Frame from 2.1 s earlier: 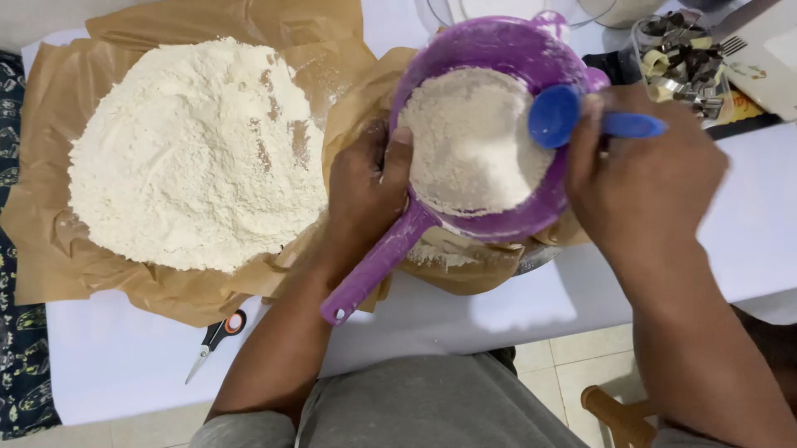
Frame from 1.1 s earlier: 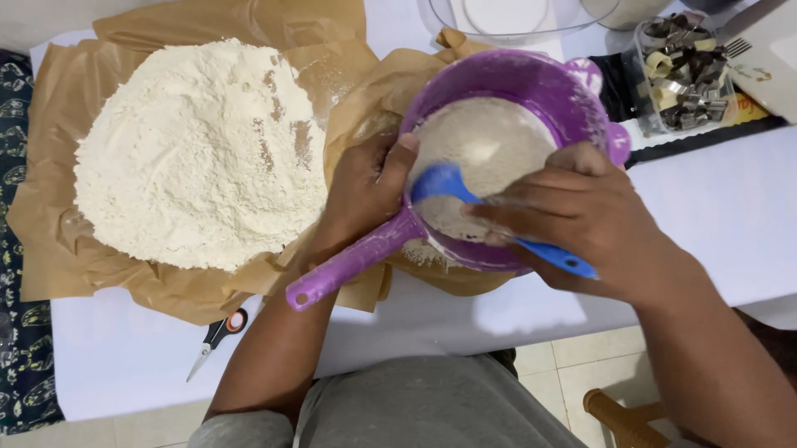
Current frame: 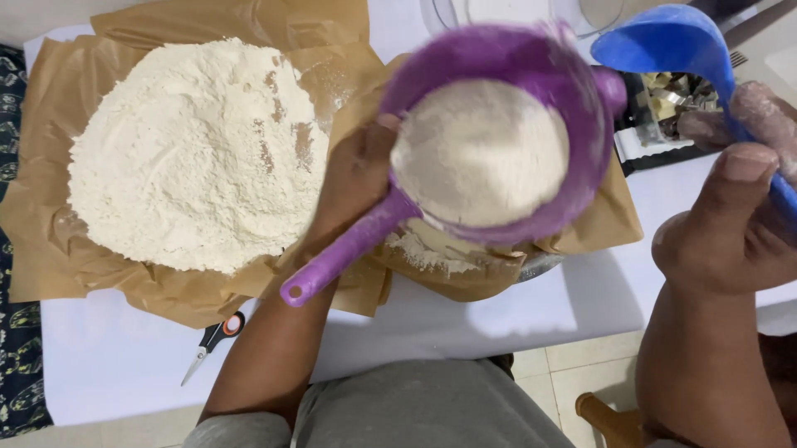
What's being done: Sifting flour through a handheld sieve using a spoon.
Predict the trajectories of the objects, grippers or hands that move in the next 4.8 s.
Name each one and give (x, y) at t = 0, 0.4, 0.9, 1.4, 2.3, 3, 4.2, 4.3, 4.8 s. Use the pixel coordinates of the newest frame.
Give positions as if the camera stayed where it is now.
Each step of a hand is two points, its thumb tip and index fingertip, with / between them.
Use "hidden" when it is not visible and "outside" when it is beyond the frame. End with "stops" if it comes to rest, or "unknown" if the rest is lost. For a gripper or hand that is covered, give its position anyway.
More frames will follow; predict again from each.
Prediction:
purple plastic sieve: (488, 142) (477, 135) (476, 132) (479, 121) (464, 119) (472, 152) (484, 167) (481, 164) (475, 179)
blue plastic spoon: (720, 82) (726, 76) (741, 92) (743, 111) (738, 111) (633, 141) (601, 137) (595, 138) (496, 209)
left hand: (386, 117)/(418, 147) (394, 134)/(404, 127) (385, 142)/(400, 145) (379, 151)/(388, 165) (367, 133)/(383, 145) (366, 134)/(389, 173) (394, 143)/(412, 159) (388, 141)/(410, 150) (389, 145)/(408, 150)
right hand: (755, 148)/(749, 103) (764, 137)/(746, 89) (779, 146)/(763, 104) outside/(785, 130) (791, 175)/(764, 134) (707, 151)/(660, 114) (671, 126)/(651, 136) (668, 126)/(634, 127) (559, 163)/(536, 158)

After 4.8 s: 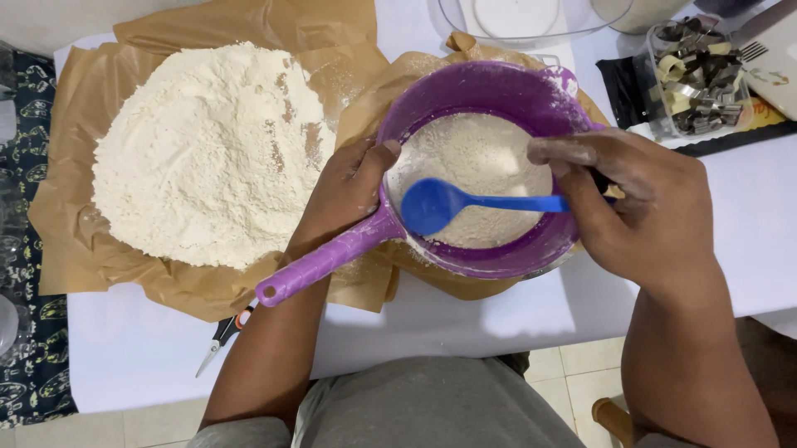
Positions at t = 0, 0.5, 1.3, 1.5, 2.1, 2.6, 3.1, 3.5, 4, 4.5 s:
purple plastic sieve: (478, 174) (472, 165) (469, 171) (470, 172) (491, 167) (492, 179) (497, 193) (504, 199) (497, 197) (500, 194)
blue plastic spoon: (498, 203) (497, 229) (522, 213) (539, 187) (507, 130) (466, 187) (500, 230) (489, 193) (526, 232) (490, 211)
left hand: (392, 141)/(412, 147) (384, 135)/(410, 126) (381, 145)/(405, 145) (386, 148)/(396, 173) (409, 149)/(409, 176) (402, 148)/(384, 185) (414, 151)/(405, 184) stops
right hand: (561, 157)/(537, 152) (541, 277)/(507, 235) (590, 239)/(582, 213) (604, 197)/(590, 186) (538, 184)/(525, 127) (514, 219)/(478, 171) (565, 217)/(522, 213) (525, 171)/(523, 168) (573, 222)/(560, 199) (531, 202)/(513, 190)

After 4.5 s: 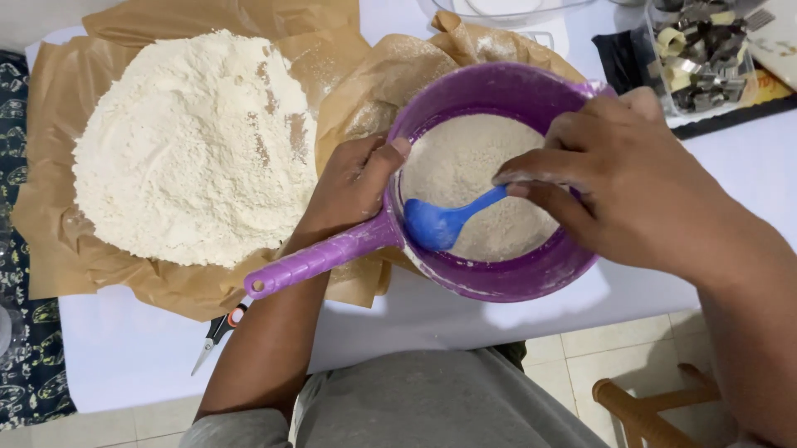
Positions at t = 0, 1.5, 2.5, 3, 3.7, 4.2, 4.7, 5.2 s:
purple plastic sieve: (491, 184) (487, 133) (484, 123) (472, 108) (481, 132) (482, 123) (483, 126) (487, 127)
blue plastic spoon: (481, 203) (550, 89) (550, 106) (539, 111) (570, 114) (582, 103) (559, 151) (604, 110)
left hand: (404, 142)/(390, 180) (400, 124)/(410, 149) (407, 133)/(416, 140) (419, 141)/(414, 139) (444, 182)/(417, 174) (447, 179)/(415, 162) stops
right hand: (523, 192)/(504, 180) (591, 144)/(588, 83) (587, 159)/(578, 106) (580, 156)/(573, 115) (603, 128)/(593, 131) (593, 131)/(591, 135) (605, 147)/(606, 164) (619, 147)/(611, 150)

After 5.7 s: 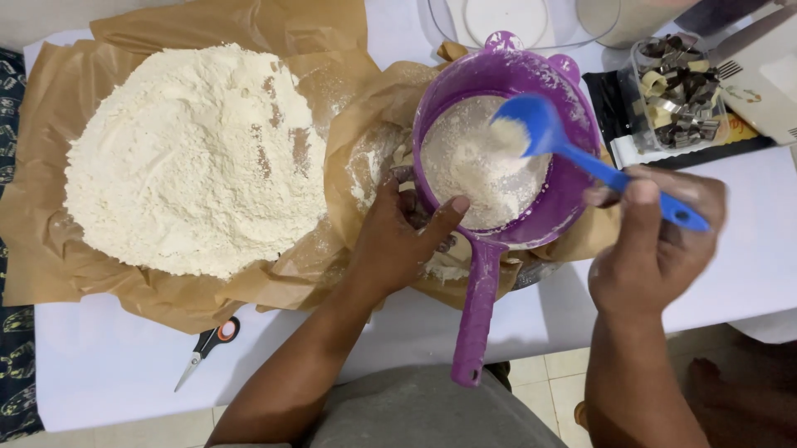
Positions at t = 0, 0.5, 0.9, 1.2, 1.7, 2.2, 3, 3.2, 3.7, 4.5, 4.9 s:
purple plastic sieve: (497, 156) (498, 152) (502, 159) (508, 167) (519, 175) (513, 172) (513, 190) (517, 195) (519, 199) (508, 177) (507, 173)
blue plastic spoon: (588, 163) (596, 173) (589, 173) (618, 159) (568, 179) (545, 176) (609, 156) (519, 187) (568, 166) (556, 201) (590, 162)
left hand: (463, 202)/(431, 175) (458, 203)/(429, 178) (463, 209)/(433, 182) (454, 207)/(435, 187) (457, 218)/(441, 187) (447, 200)/(437, 181) (440, 192)/(435, 206) (448, 179)/(444, 194) (443, 175)/(447, 177) (434, 166)/(416, 194) (429, 167)/(413, 194)
right hand: (643, 187)/(655, 193) (622, 195)/(620, 204) (640, 179)/(646, 190) (664, 199)/(666, 207) (621, 183)/(619, 183) (586, 176)/(583, 180) (644, 163)/(639, 170) (575, 217)/(546, 239) (611, 195)/(598, 202) (608, 234)/(591, 226) (607, 192)/(599, 193)

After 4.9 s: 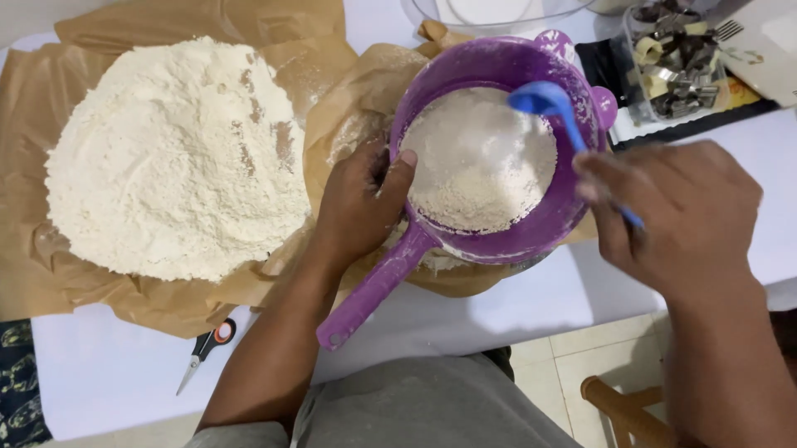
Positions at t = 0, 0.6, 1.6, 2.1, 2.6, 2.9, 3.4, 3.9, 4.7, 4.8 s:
purple plastic sieve: (491, 156) (484, 153) (490, 163) (492, 168) (498, 168) (495, 167) (495, 169) (494, 178) (496, 139) (488, 139)
blue plastic spoon: (577, 139) (520, 218) (577, 139) (576, 139) (575, 134) (565, 143) (573, 131) (531, 204) (584, 133) (544, 173)
left hand: (409, 155)/(395, 183) (427, 166)/(409, 128) (414, 161)/(411, 184) (415, 162)/(416, 183) (410, 162)/(417, 179) (406, 165)/(414, 176) (405, 162)/(409, 190) (415, 163)/(422, 180) (401, 181)/(384, 123) (404, 179)/(380, 119)
right hand: (596, 170)/(587, 172) (554, 204)/(542, 222) (645, 111)/(610, 133) (643, 107)/(626, 123) (638, 100)/(612, 127) (622, 118)/(598, 135) (609, 133)/(587, 146) (572, 224)/(554, 225) (623, 179)/(594, 174) (589, 209)/(562, 206)

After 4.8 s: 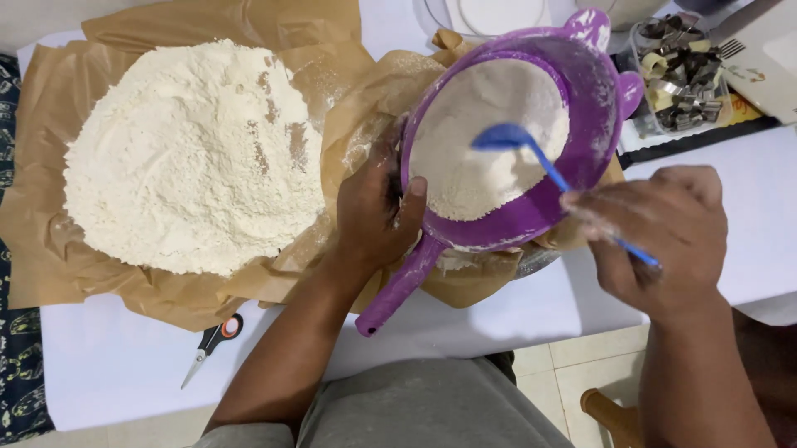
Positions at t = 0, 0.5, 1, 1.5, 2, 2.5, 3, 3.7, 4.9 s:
purple plastic sieve: (502, 142) (498, 141) (484, 146) (480, 149) (489, 157) (500, 167) (500, 172) (489, 157) (461, 156)
blue plastic spoon: (555, 177) (588, 156) (522, 203) (526, 167) (566, 120) (593, 126) (593, 135) (635, 132) (626, 141)
left hand: (419, 178)/(398, 120) (431, 188)/(393, 121) (445, 161)/(402, 110) (458, 168)/(404, 115) (407, 148)/(413, 153) (412, 151)/(420, 175) (408, 155)/(424, 168) (407, 153)/(411, 157) (375, 164)/(382, 152)
right hand: (598, 212)/(572, 209) (600, 195)/(594, 192) (523, 205)/(526, 208) (552, 128)/(521, 158) (633, 77)/(585, 102) (669, 81)/(618, 121) (662, 107)/(635, 127) (739, 128)/(716, 133) (710, 155)/(690, 157)

